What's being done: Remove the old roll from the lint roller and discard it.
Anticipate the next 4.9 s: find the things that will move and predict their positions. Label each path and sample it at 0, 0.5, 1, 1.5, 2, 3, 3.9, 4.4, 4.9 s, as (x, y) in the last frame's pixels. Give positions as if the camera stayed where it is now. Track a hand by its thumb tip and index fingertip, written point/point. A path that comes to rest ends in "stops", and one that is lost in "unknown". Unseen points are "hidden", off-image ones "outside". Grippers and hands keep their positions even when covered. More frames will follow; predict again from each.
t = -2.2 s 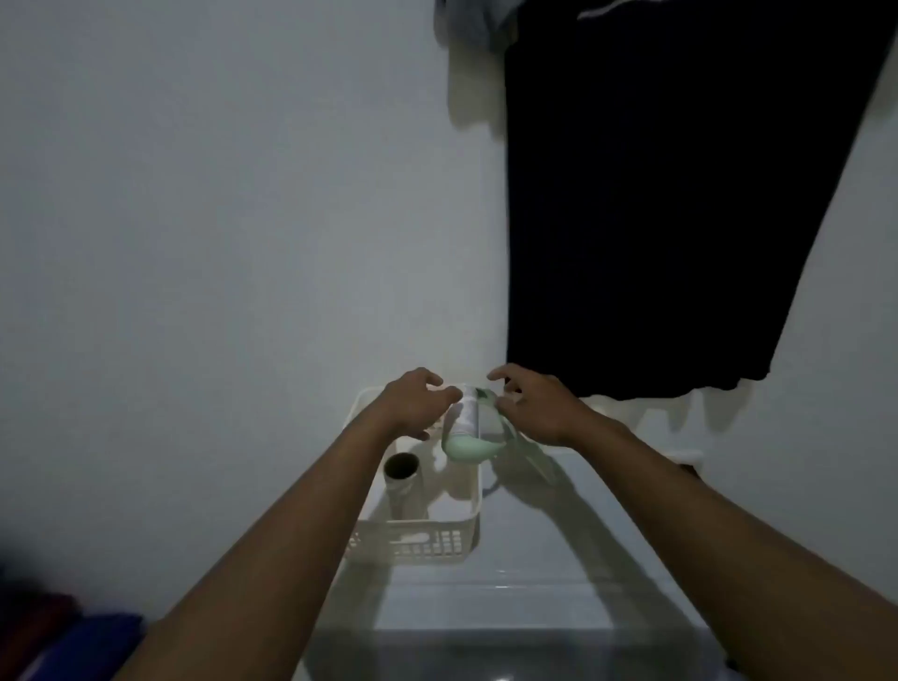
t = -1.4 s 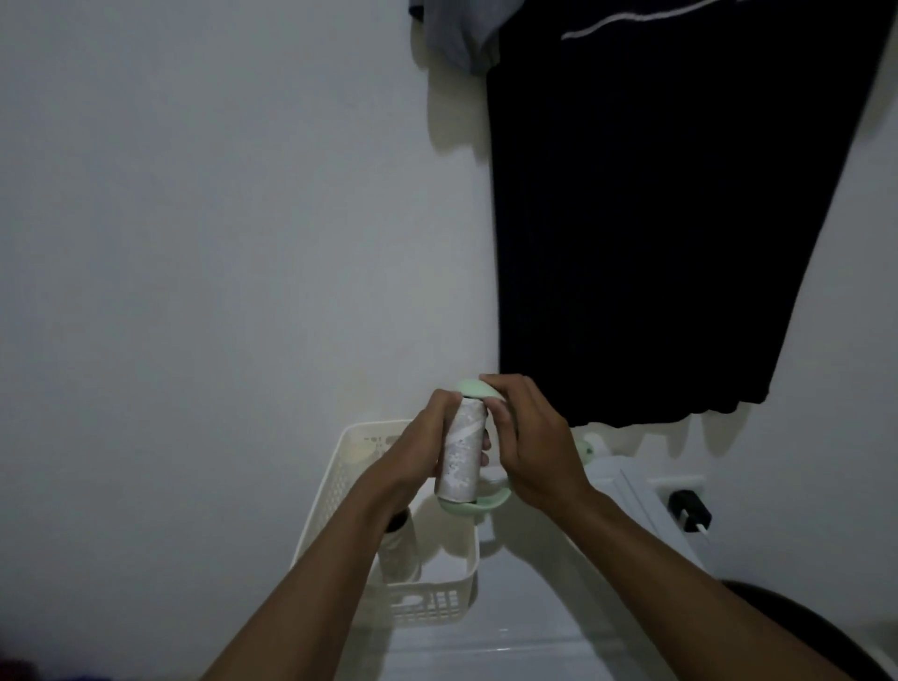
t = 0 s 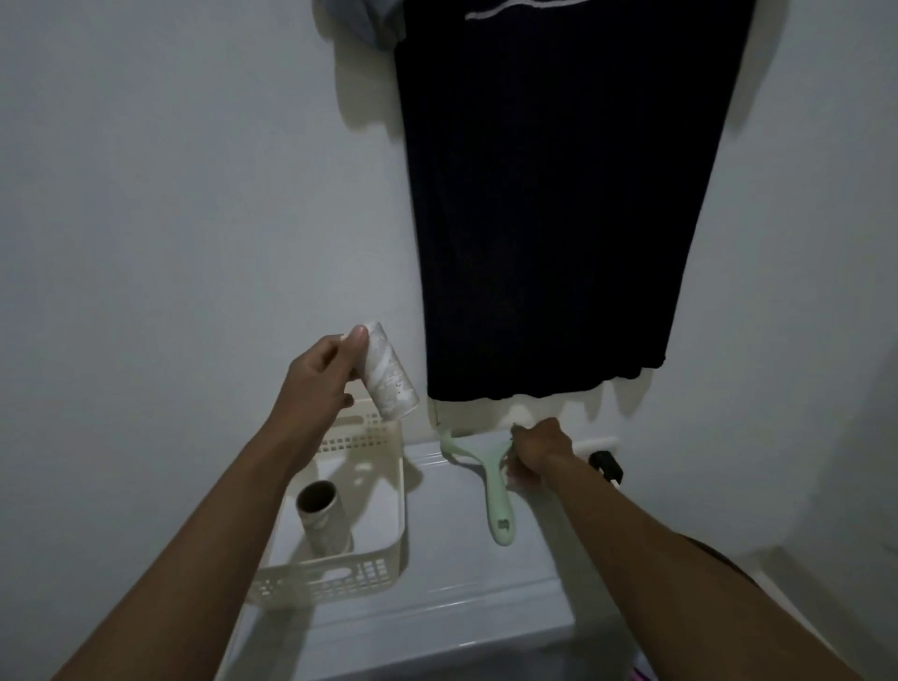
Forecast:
white lint roll: (383, 372) (416, 380) (414, 393) (419, 405) (445, 379) (500, 392) (450, 391) (446, 392) (503, 386)
white round end cap: hidden hidden hidden hidden (364, 392) (467, 461) (440, 514) stops
white round end cap: hidden hidden hidden hidden hidden hidden hidden (423, 391) (398, 361)
left hand: (358, 327)/(375, 341) (395, 377)/(407, 365) (380, 396)/(394, 397) (386, 416)/(409, 407) (363, 386)/(374, 373) (465, 494)/(443, 467) (424, 376)/(433, 376) (428, 385)/(435, 385) (392, 360)/(407, 351)
right hand: (517, 427)/(538, 436) (431, 352)/(427, 373) (418, 373)/(426, 372) (421, 385)/(429, 380) (451, 354)/(457, 345) (480, 371)/(505, 349) (437, 417)/(444, 370) (441, 417)/(445, 369) (486, 389)/(504, 363)

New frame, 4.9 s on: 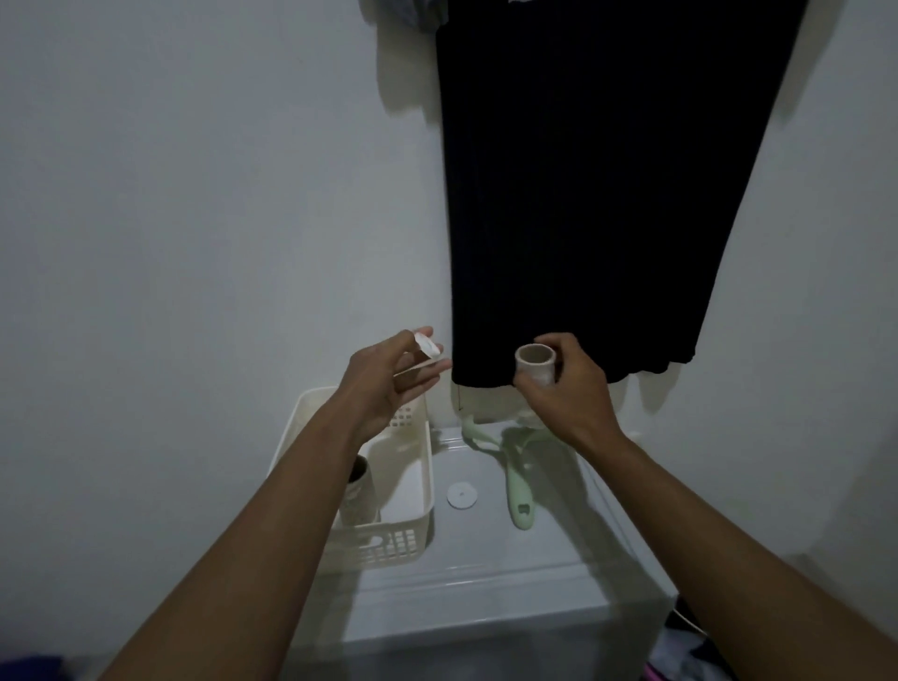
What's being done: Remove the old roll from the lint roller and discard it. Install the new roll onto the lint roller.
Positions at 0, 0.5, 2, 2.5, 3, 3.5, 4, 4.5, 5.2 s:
mint green lint roller handle: (512, 461) (512, 461) (512, 461) (512, 461) (512, 461) (512, 461) (512, 461) (512, 461) (475, 406)
white lint roll: (535, 368) (565, 442) (533, 484) stops
white lint roll: (359, 491) (359, 491) (402, 353) (400, 354) (400, 352) (403, 351) (413, 338) (398, 332) (366, 368)
white round end cap: (462, 494) (462, 494) (462, 494) (462, 494) (454, 490) (449, 350) hidden hidden (375, 403)
white round end cap: (427, 344) (401, 324) hidden hidden hidden hidden hidden hidden hidden
left hand: (421, 342)/(435, 334) (394, 319)/(404, 304) (357, 357)/(354, 332) (367, 350)/(367, 336) (368, 351)/(359, 331) (368, 355)/(363, 334) (383, 347)/(370, 324) (360, 321)/(363, 294) (336, 331)/(359, 327)
right hand: (513, 375)/(531, 350) (535, 424)/(567, 386) (429, 346)/(423, 351) (423, 340)/(421, 344) (457, 504)/(447, 493) (455, 360)/(451, 334) (452, 350)/(460, 307) (472, 394)/(492, 357) (463, 405)/(487, 376)

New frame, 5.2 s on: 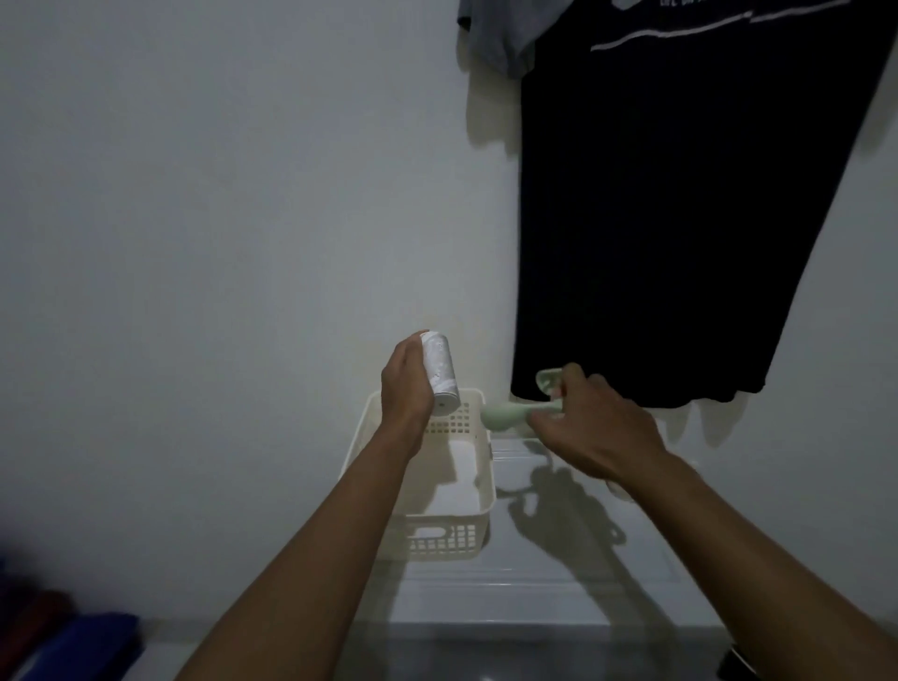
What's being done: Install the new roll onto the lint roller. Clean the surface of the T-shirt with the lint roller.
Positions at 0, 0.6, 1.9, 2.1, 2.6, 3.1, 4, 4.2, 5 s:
mint green lint roller handle: (544, 411) (496, 394) (532, 409) (538, 404) (533, 420) (564, 415) (529, 402) (524, 396) outside
white lint roll: (439, 372) (436, 362) (472, 391) (477, 396) (487, 400) (495, 403) (463, 382) (462, 386) outside
left hand: (415, 337)/(433, 335) (423, 326)/(444, 335) (461, 358)/(489, 366) (477, 331)/(505, 364) (489, 337)/(513, 377) (494, 338)/(524, 380) (473, 346)/(469, 312) (481, 350)/(465, 323) outside
right hand: (528, 412)/(551, 387) (455, 432)/(500, 388) (499, 368)/(526, 372) (524, 352)/(534, 346) (523, 344)/(509, 326) (529, 343)/(515, 324) (512, 451)/(517, 439) (517, 420)/(541, 432) outside

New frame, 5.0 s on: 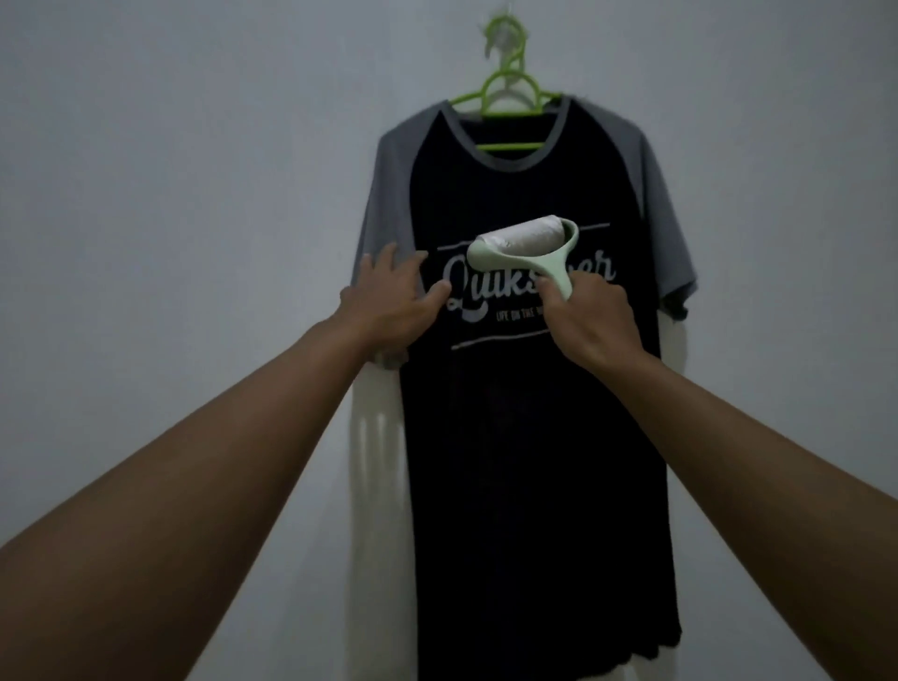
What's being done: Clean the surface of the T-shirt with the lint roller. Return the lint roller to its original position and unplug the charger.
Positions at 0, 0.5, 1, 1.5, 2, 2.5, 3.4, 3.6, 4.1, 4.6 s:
mint green lint roller handle: (550, 263) (551, 213) (552, 221) (561, 299) (575, 419) (595, 571) (605, 668) outside outside outside
white lint roll: (522, 239) (536, 190) (537, 196) (545, 273) (559, 388) (573, 534) outside outside outside outside
left hand: (449, 282)/(419, 249) (462, 243)/(438, 202) (460, 266)/(442, 211) (466, 348)/(456, 284) (479, 466)/(475, 398) (492, 620)/(491, 542) (504, 610)/(502, 603) (444, 654)/(465, 677) outside outside
right hand: (545, 276)/(554, 308) (546, 220)/(551, 244) (544, 230)/(553, 250) (555, 310)/(564, 327) (569, 431)/(580, 449) (592, 587)/(607, 610) outside outside outside outside

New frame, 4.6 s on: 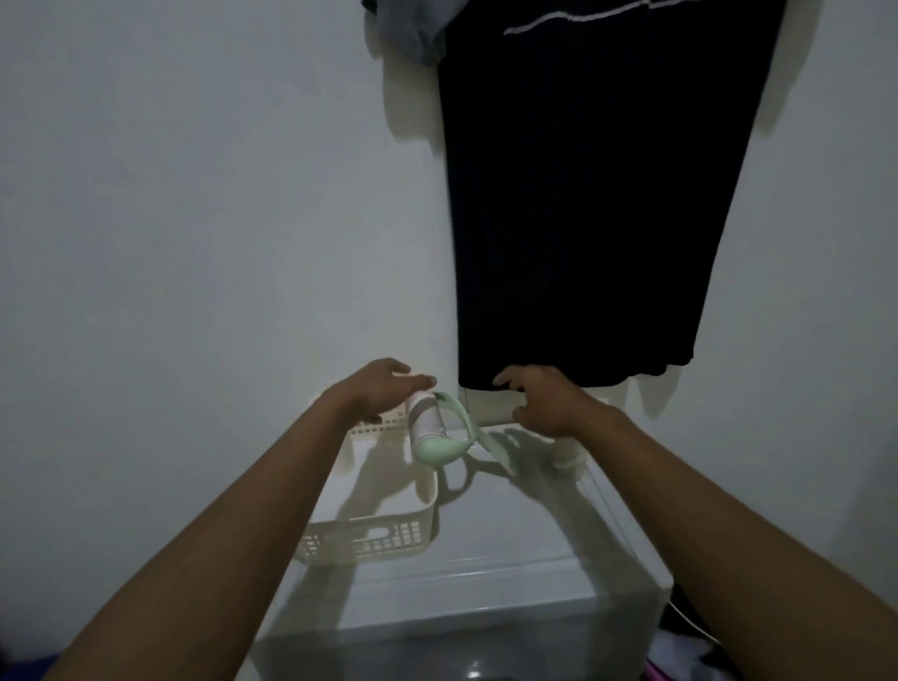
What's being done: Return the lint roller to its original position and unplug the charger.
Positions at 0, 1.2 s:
white lint roll: (568, 455) (714, 549)
left hand: (436, 376)/(414, 372) (601, 440)/(580, 419)
right hand: (522, 413)/(497, 380) (713, 552)/(711, 531)

